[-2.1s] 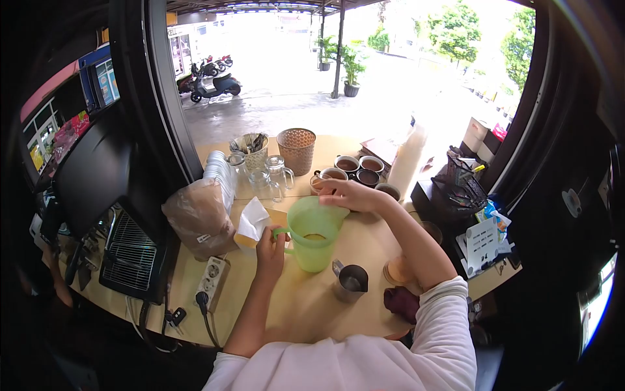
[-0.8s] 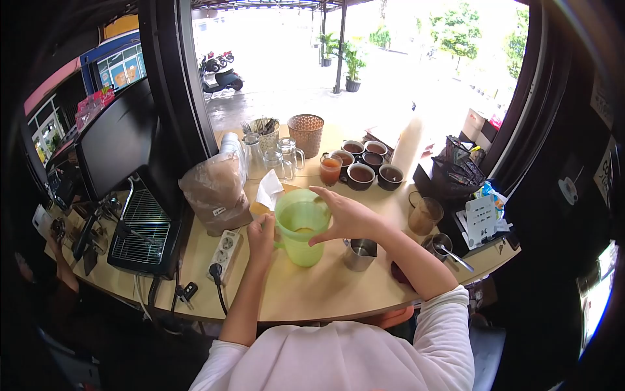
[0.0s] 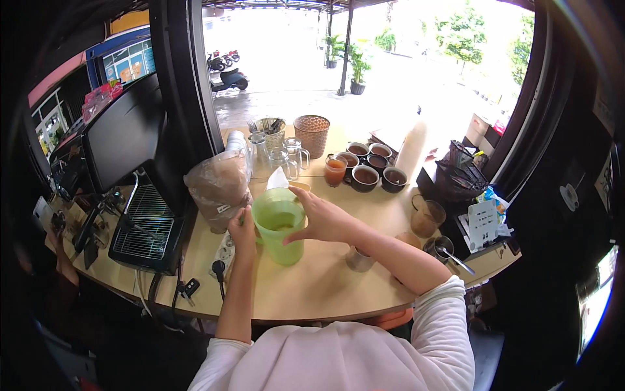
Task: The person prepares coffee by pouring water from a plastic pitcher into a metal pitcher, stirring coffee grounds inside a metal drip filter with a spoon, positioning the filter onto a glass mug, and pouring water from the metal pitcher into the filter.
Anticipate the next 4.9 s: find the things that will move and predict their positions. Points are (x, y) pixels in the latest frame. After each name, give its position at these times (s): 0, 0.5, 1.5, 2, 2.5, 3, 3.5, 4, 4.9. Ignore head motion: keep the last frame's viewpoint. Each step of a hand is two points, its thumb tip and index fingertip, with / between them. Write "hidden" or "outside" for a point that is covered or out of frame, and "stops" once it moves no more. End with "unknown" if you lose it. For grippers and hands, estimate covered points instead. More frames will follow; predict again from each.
green plastic pitcher: (280, 225) (270, 223) (270, 223) (264, 217) (259, 211) (262, 206) (262, 206) (262, 206) (267, 209)
tissue box with wooden lid: (277, 184) (284, 187) (277, 181) (289, 174) stops
small metal pitcher: (360, 259) (360, 259) (360, 259) (360, 259) (363, 252) (354, 250) (338, 243) (320, 225) (310, 204)
left hand: (247, 206)/(255, 214) (237, 203)/(245, 208) (236, 203)/(244, 211) (231, 197)/(238, 206) (224, 194)/(232, 196) (275, 217)/(273, 216) (325, 233)/(326, 218) (222, 215)/(209, 199) (236, 189)/(244, 193)
right hand: (289, 241)/(294, 187) (295, 222)/(289, 171) (285, 198)/(275, 161) (336, 200)/(334, 185) (367, 267)/(368, 232) (362, 261)/(353, 232) (339, 256)/(345, 224) (310, 240)/(321, 212) (299, 219)/(312, 190)

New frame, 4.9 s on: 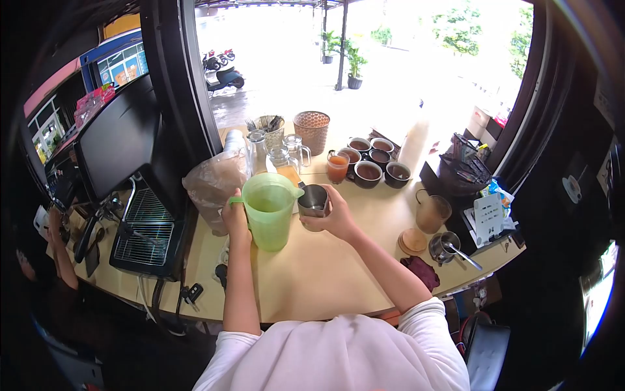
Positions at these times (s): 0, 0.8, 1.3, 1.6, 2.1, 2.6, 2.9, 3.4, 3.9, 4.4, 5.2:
green plastic pitcher: (270, 210) (296, 207) (302, 209) (305, 209) (306, 208) stops
small metal pitcher: (313, 202) (338, 215) (343, 219) (345, 220) (346, 221) (347, 223) (347, 225) (347, 226) (348, 228) stops
left hand: (236, 190)/(245, 194) (265, 180)/(268, 194) (272, 180)/(271, 196) (275, 180)/(273, 197) (278, 179)/(274, 197) stops
right hand: (303, 219)/(315, 189) (328, 229)/(341, 201) (333, 232)/(347, 205) (334, 234)/(348, 207) (335, 235)/(349, 208) (335, 237)/(349, 210) (336, 238)/(350, 212) (336, 239)/(350, 212) (336, 241)/(349, 213) (337, 243)/(350, 218) (337, 246)/(352, 221)

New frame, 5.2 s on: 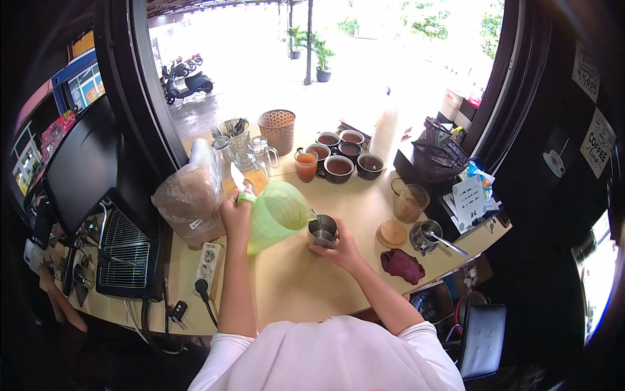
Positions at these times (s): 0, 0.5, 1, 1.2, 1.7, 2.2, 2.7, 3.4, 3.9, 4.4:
green plastic pitcher: (275, 214) (276, 215) (276, 215) (275, 215) (276, 215) (277, 216) (276, 216) (270, 215) (261, 216) (251, 215)
left hand: (247, 187)/(246, 205) (247, 187)/(245, 206) (247, 188)/(246, 205) (246, 188)/(245, 206) (249, 188)/(249, 205) (249, 189)/(254, 196) (249, 189)/(253, 191) (239, 188)/(245, 196) (227, 189)/(230, 205) (217, 190)/(225, 201)

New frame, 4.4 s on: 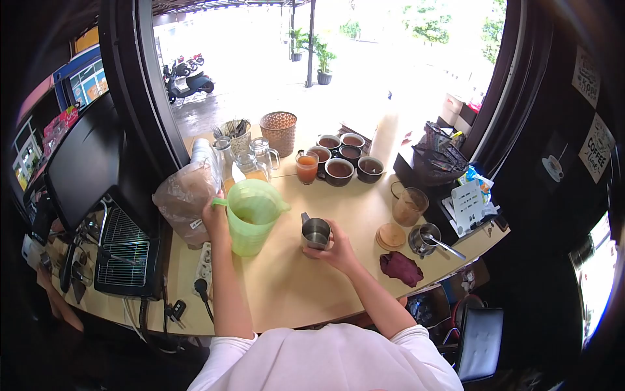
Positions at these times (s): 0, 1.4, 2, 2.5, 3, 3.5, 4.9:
green plastic pitcher: (252, 216) (238, 218) stops
clear glass mug: (264, 152) (264, 152) (264, 152) (264, 152) (264, 152) (263, 153) (369, 239)
left hand: (219, 190)/(227, 202) (246, 229)/(239, 232) (326, 249)/(302, 210) stops
right hand: (306, 251)/(319, 222) (309, 249)/(324, 217) (336, 216)/(336, 210) (274, 171)/(274, 168) (267, 153)/(253, 138) (271, 167)/(257, 143) (388, 244)/(361, 238)

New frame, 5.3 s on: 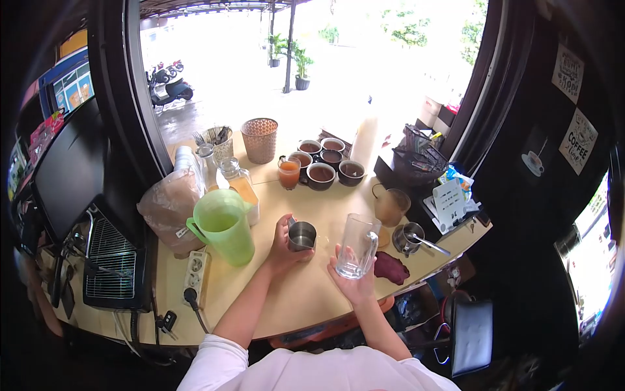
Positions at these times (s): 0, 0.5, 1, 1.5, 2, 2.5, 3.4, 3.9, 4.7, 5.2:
clear glass mug: (357, 246) (346, 250) (340, 253) (349, 260) stops
metal drip coffee filter: (408, 238) (408, 238) (408, 238) (408, 238) (408, 238) (408, 238) (411, 239) (411, 240) (413, 234) (375, 219)
left hand: (313, 254)/(291, 214) (313, 254)/(290, 214) (314, 253)/(290, 215) (306, 246)/(284, 215) (322, 263)/(312, 245) (320, 257)/(316, 250) (402, 243)/(420, 216) (406, 252)/(420, 226) (413, 238)/(423, 217) (376, 229)/(387, 201)
right hand: (376, 258)/(349, 249) (328, 266)/(349, 239) (322, 270)/(347, 243) (406, 260)/(416, 256) (445, 242)/(442, 237) (453, 250)/(448, 247) (456, 260)/(446, 255) (452, 260)/(442, 253) (464, 261)/(452, 251) (464, 259)/(453, 247)

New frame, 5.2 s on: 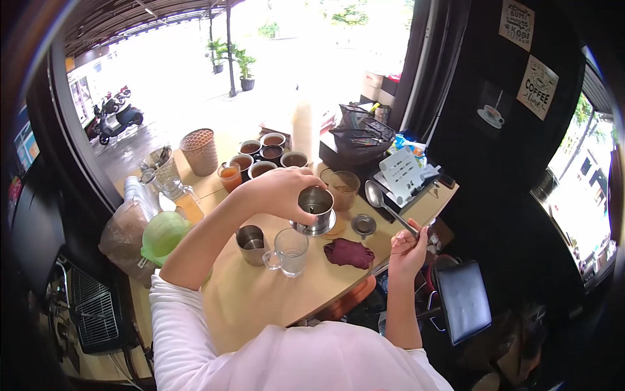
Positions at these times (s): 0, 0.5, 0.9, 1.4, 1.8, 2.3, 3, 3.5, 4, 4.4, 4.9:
clear glass mug: (290, 252) (290, 252) (290, 252) (290, 252) (290, 252) (290, 252) (306, 261) stops
metal spoon: (391, 210) (359, 214) (355, 216) (307, 232) (309, 234) (327, 233) (357, 185) (347, 186) (348, 186) (355, 186) (355, 204)
metal drip coffee filter: (313, 209) (291, 232) (291, 237) (291, 237) (292, 238) (310, 236) (314, 238) stops
left hand: (312, 220)/(321, 188) (287, 246)/(295, 210) (288, 252)/(300, 214) (295, 255)/(294, 209) (291, 261)/(285, 211) (314, 258)/(300, 216) (309, 257)/(300, 220) (298, 256)/(296, 224) (303, 265)/(296, 233) (305, 262)/(292, 224) (305, 263)/(294, 227)
right hand: (426, 230)/(411, 220) (401, 225)/(384, 220) (399, 225)/(382, 221) (334, 241)/(332, 233) (321, 248)/(319, 237) (346, 243)/(340, 238) (374, 177)/(371, 185) (358, 175)/(357, 184) (362, 176)/(359, 184) (363, 189)/(363, 190) (370, 220)/(367, 216)

